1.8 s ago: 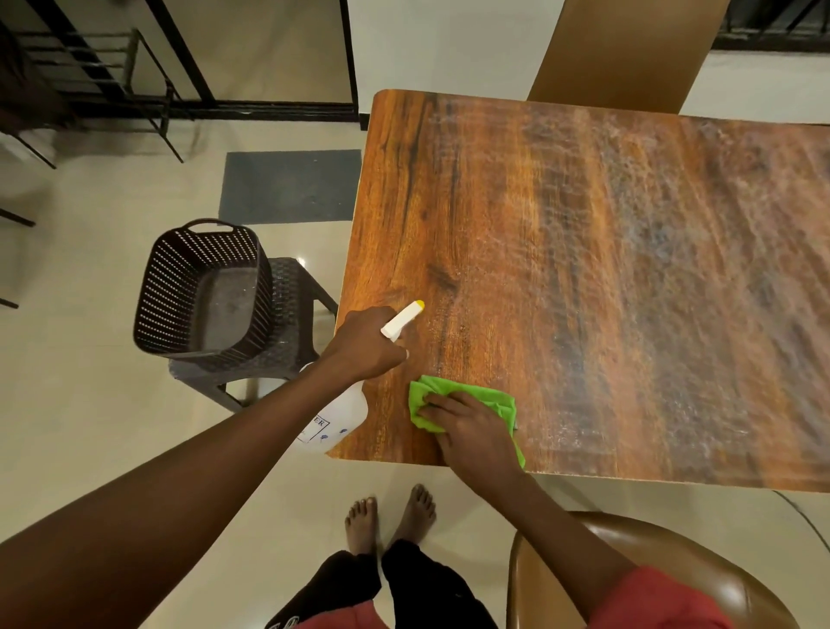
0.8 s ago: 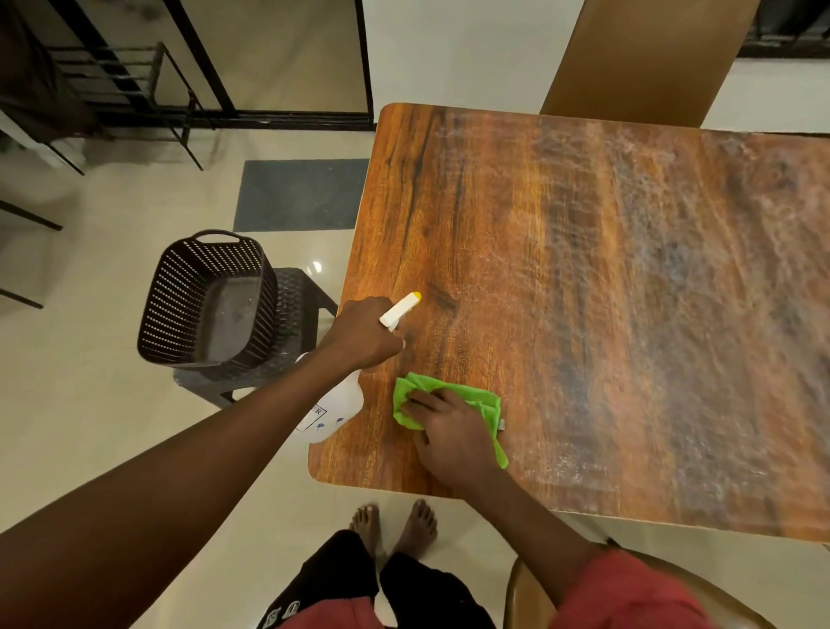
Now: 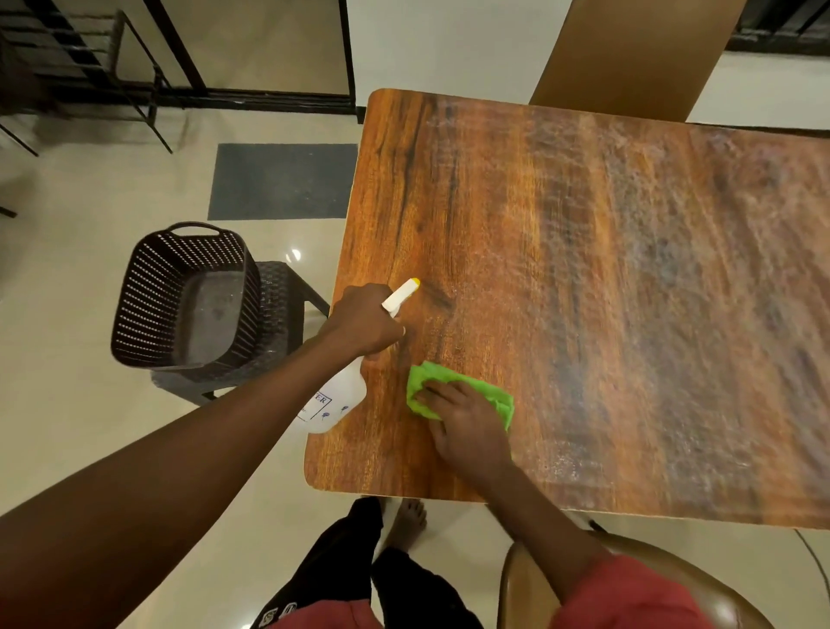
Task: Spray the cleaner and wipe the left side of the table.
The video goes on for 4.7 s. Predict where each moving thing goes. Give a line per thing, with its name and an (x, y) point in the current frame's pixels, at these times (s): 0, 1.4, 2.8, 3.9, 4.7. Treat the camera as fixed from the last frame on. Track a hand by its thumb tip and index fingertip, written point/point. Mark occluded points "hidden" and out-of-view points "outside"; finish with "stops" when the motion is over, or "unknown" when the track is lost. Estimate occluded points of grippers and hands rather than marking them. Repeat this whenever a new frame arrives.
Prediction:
white spray bottle with yellow nozzle: (340, 379) (349, 323) (339, 270) (362, 270) (380, 255)
green cleaning cloth: (459, 397) (467, 374) (453, 278) (463, 247) (490, 228)
left hand: (399, 327)/(389, 318) (409, 273)/(399, 255) (389, 224)/(384, 213) (412, 221)/(400, 207) (428, 206)/(417, 194)
right hand: (429, 423)/(417, 401) (427, 395)/(425, 367) (425, 290)/(421, 268) (440, 258)/(436, 234) (480, 230)/(476, 207)

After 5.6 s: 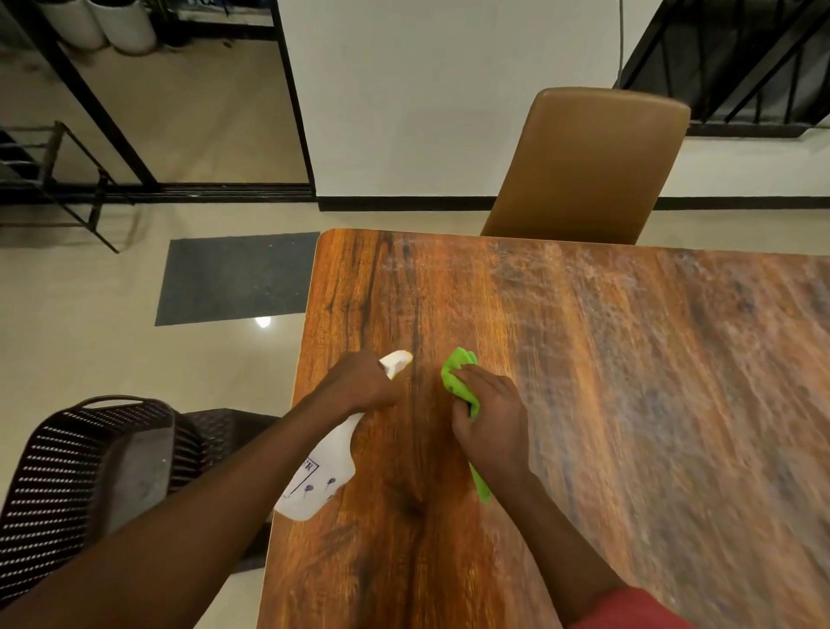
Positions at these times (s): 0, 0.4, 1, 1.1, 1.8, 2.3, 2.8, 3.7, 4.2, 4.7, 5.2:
white spray bottle with yellow nozzle: (329, 454) (324, 439) (325, 425) (326, 423) (333, 421) (327, 419) (323, 422) (318, 408) (319, 405) (321, 390) (340, 331)
green cleaning cloth: (468, 398) (434, 433) (426, 393) (430, 363) (428, 358) (418, 322) (438, 326) (430, 298) (420, 298) (410, 295) (430, 307)
left hand: (394, 393)/(383, 374) (376, 371)/(365, 356) (375, 357)/(363, 344) (376, 355)/(362, 344) (380, 351)/(365, 337) (371, 347)/(359, 337) (367, 347)/(356, 334) (362, 333)/(351, 321) (362, 327)/(350, 312) (364, 316)/(350, 301) (376, 268)/(362, 259)
right hand: (460, 405)/(454, 373) (396, 465)/(384, 429) (400, 417)/(383, 391) (402, 384)/(392, 361) (399, 381)/(386, 357) (390, 334)/(381, 320) (413, 336)/(406, 317) (404, 298)/(398, 282) (397, 303)/(388, 285) (383, 303)/(375, 286) (403, 323)/(395, 295)

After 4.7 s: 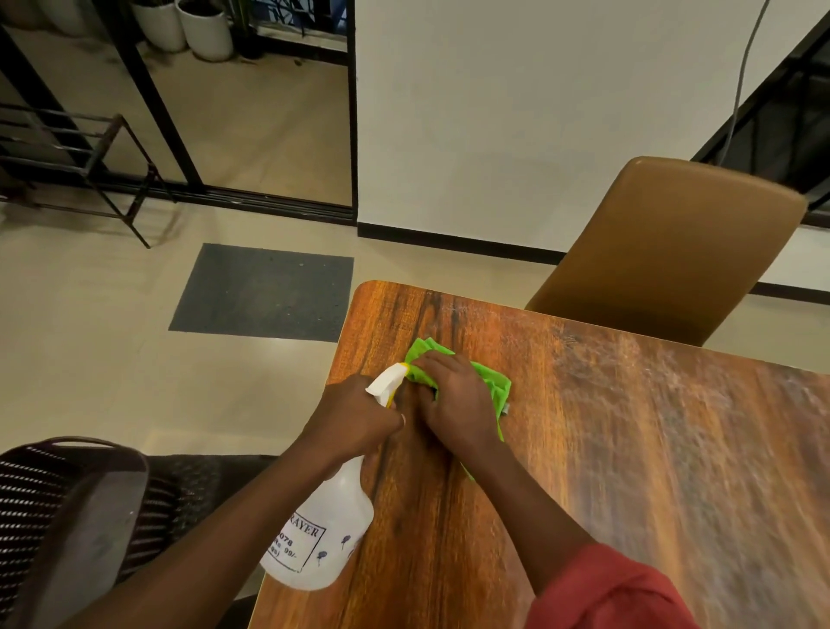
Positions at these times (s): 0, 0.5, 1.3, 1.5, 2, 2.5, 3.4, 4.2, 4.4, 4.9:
white spray bottle with yellow nozzle: (332, 507) (370, 424) (359, 445) (357, 443) (341, 458) (335, 474) (309, 493) (291, 559) (276, 616) outside
green cleaning cloth: (459, 381) (480, 400) (465, 400) (465, 368) (454, 340) (476, 356) (489, 328) (557, 400) (606, 508) outside
left hand: (404, 412)/(388, 386) (427, 350)/(411, 333) (422, 363)/(402, 342) (423, 362)/(404, 337) (409, 369)/(386, 343) (406, 388)/(383, 359) (391, 403)/(373, 374) (393, 476)/(375, 426) (383, 531)/(369, 478) outside
right hand: (424, 386)/(417, 361) (444, 413)/(440, 377) (425, 419)/(419, 385) (427, 380)/(423, 358) (427, 350)/(414, 329) (445, 358)/(440, 333) (465, 305)/(463, 286) (569, 360)/(545, 358) (637, 463)/(590, 452) (749, 620)/(679, 556)

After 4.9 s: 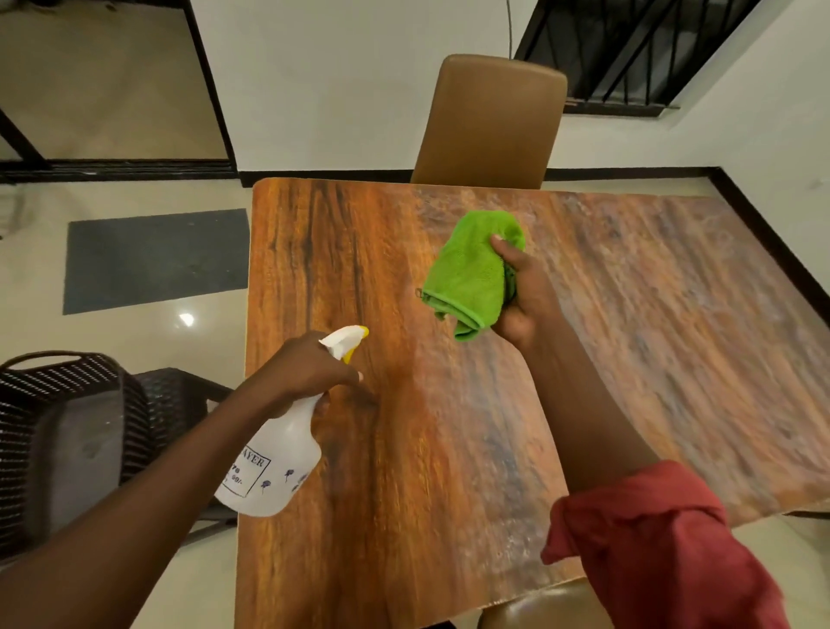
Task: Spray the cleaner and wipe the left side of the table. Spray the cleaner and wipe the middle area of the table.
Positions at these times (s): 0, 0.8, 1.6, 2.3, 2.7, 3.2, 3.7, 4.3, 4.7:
white spray bottle with yellow nozzle: (283, 444) outside outside (386, 599) (392, 615) outside outside outside outside
green cleaning cloth: (472, 274) (553, 392) (613, 456) (618, 529) (639, 588) (531, 584) (514, 580) (487, 603) (532, 605)
left hand: (360, 377)/(353, 345) outside/(469, 619) (485, 605)/(484, 597) (451, 521)/(444, 502) (459, 538)/(449, 511) (464, 545)/(461, 542) (459, 549)/(449, 534) (455, 553)/(440, 535) (467, 555)/(452, 533)
right hand: (485, 241)/(466, 244) (558, 368)/(555, 346) (623, 430)/(625, 406) (617, 502)/(623, 465) (627, 559)/(634, 520) outside/(506, 577) (518, 624)/(485, 577) outside/(448, 609) outside/(507, 613)

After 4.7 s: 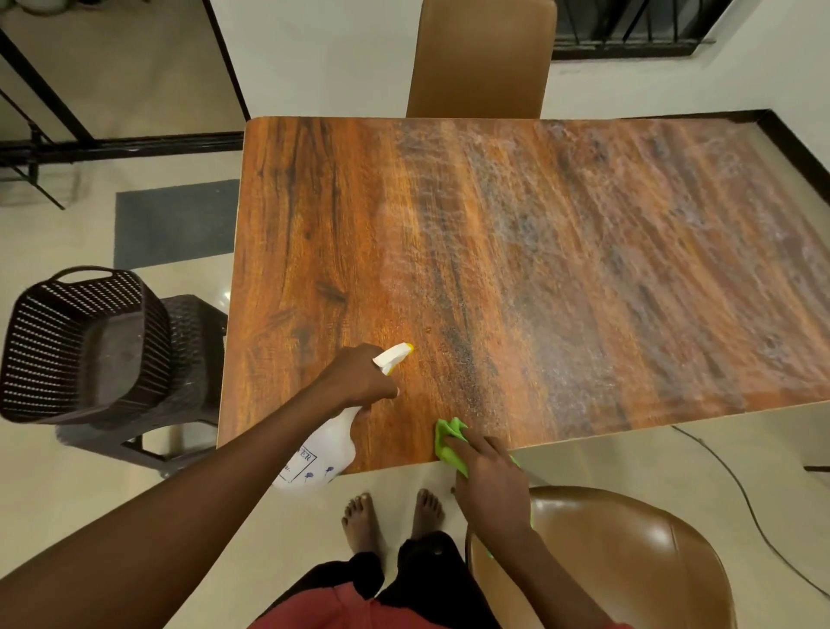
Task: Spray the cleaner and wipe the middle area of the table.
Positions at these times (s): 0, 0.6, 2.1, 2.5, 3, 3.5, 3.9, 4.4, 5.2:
white spray bottle with yellow nozzle: (326, 438) (327, 432) (321, 415) (303, 410) (286, 408) (290, 402) (302, 391) (302, 380) (327, 368)
green cleaning cloth: (464, 449) (479, 423) (437, 419) (431, 421) (432, 397) (392, 384) (388, 433) (460, 387) (448, 372)
left hand: (395, 390)/(388, 377) (396, 380)/(389, 363) (384, 362)/(371, 353) (368, 355)/(358, 343) (351, 349)/(342, 333) (350, 342)/(340, 330) (362, 334)/(354, 317) (364, 327)/(356, 308) (385, 314)/(378, 303)
right hand: (463, 497)/(442, 454) (477, 429)/(463, 396) (418, 433)/(405, 402) (409, 442)/(399, 410) (415, 407)/(405, 379) (377, 394)/(365, 368) (372, 462)/(347, 441) (453, 383)/(450, 357) (433, 376)/(428, 352)

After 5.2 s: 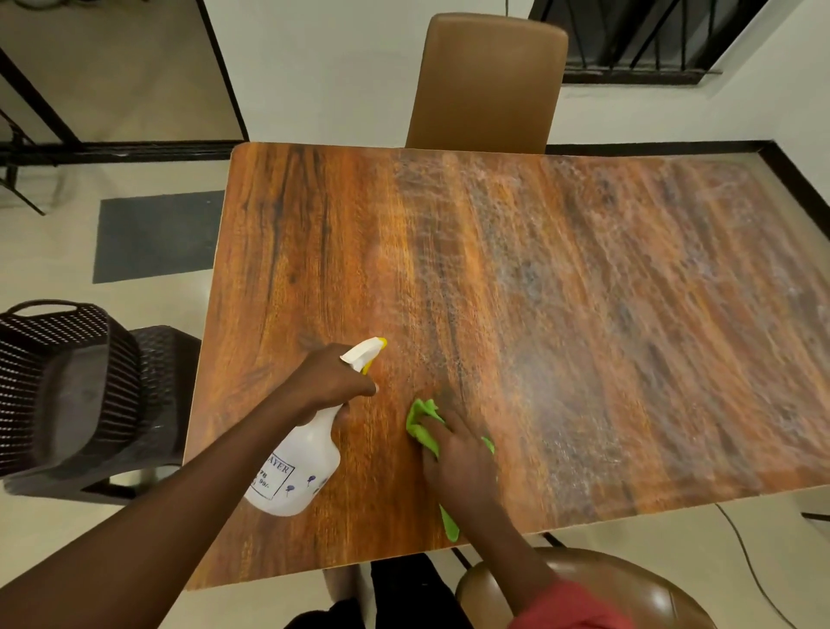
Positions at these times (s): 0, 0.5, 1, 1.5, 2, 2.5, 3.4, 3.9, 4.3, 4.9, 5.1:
white spray bottle with yellow nozzle: (305, 451) (323, 441) (309, 425) (308, 421) (315, 403) (335, 365) (336, 407) (302, 334) (292, 326) (297, 343) (294, 333)
green cleaning cloth: (441, 446) (448, 443) (457, 420) (440, 419) (439, 393) (439, 410) (452, 418) (415, 372) (395, 300) (412, 323) (425, 357)
left hand: (373, 388)/(366, 371) (390, 379)/(377, 365) (373, 362)/(362, 347) (369, 358)/(360, 341) (371, 342)/(362, 329) (378, 304)/(373, 281) (385, 339)/(373, 325) (355, 274)/(346, 265) (347, 267)/(333, 258) (354, 286)/(339, 277) (350, 272)/(335, 260)
right hand: (424, 450)/(420, 422) (434, 441)/(424, 408) (446, 414)/(441, 385) (433, 413)/(424, 384) (428, 396)/(416, 368) (429, 413)/(416, 389) (425, 440)/(412, 413) (390, 397)/(372, 368) (378, 311)/(363, 291) (395, 319)/(394, 293) (405, 361)/(403, 326)

